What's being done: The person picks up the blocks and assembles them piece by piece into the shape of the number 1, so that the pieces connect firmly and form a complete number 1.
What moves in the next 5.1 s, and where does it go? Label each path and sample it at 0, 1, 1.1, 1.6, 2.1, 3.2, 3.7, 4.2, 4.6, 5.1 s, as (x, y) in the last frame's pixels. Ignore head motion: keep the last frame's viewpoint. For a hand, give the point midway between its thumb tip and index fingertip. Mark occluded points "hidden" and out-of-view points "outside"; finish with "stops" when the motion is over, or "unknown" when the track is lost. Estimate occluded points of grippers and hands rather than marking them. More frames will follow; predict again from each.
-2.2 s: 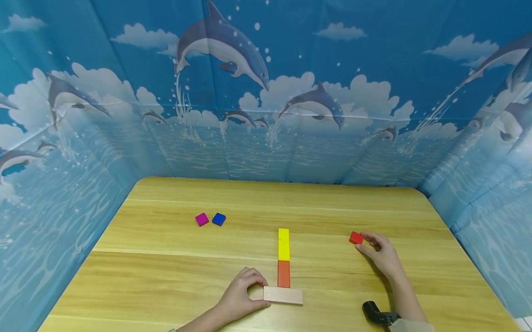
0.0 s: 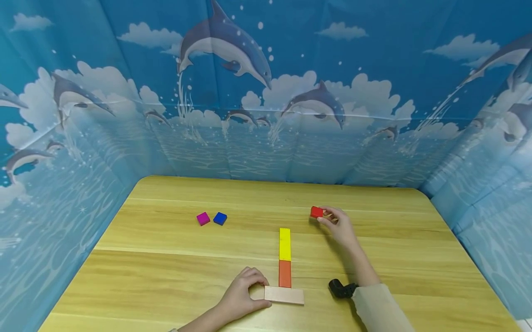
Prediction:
red square block: (317, 212) (291, 218) (289, 219) (287, 221) stops
right hand: (327, 213) (300, 216) (299, 217) (297, 219) stops

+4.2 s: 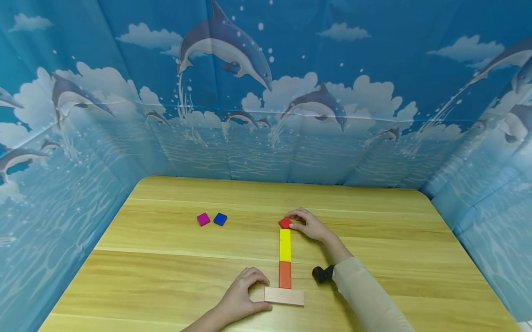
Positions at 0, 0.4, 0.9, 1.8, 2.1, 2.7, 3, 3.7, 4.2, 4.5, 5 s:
magenta square block: (203, 219) (203, 219) (203, 219) (203, 219) (203, 219) (203, 219) (203, 219) (203, 220) (201, 217) (204, 215) (218, 215)
left hand: (280, 295) (276, 283) (252, 248) (215, 218) (213, 218) (210, 219) (210, 220) (211, 222) (208, 220) (211, 218) (226, 217)

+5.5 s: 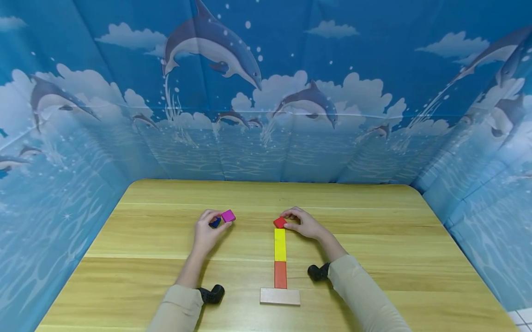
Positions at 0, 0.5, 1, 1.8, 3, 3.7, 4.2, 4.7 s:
magenta square block: (228, 216) (246, 215) (259, 218) (267, 220) (270, 226) stops
left hand: (236, 218) (253, 217) (266, 219) (274, 222) (278, 227) stops

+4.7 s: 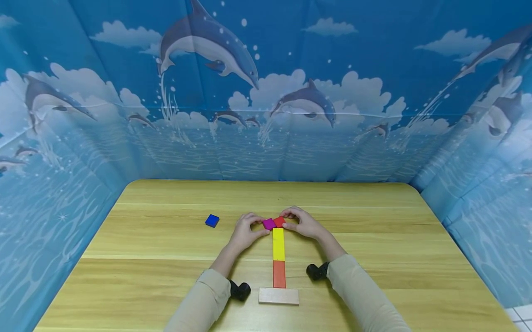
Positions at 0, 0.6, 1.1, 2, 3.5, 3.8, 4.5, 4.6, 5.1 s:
left hand: (276, 225) (268, 221) (252, 218) (224, 216) (222, 224) (222, 223) (222, 224) (222, 224) (228, 223)

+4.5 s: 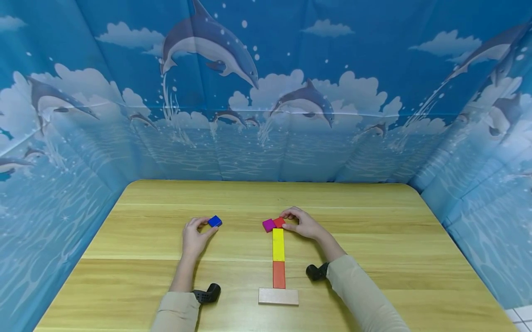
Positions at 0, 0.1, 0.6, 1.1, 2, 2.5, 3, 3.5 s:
blue square block: (214, 221) (214, 221) (221, 221) (234, 222) (253, 227) (259, 229) (260, 230) hidden
left hand: (222, 223) (222, 223) (228, 222) (241, 224) (261, 229) (267, 231) (267, 231) unknown

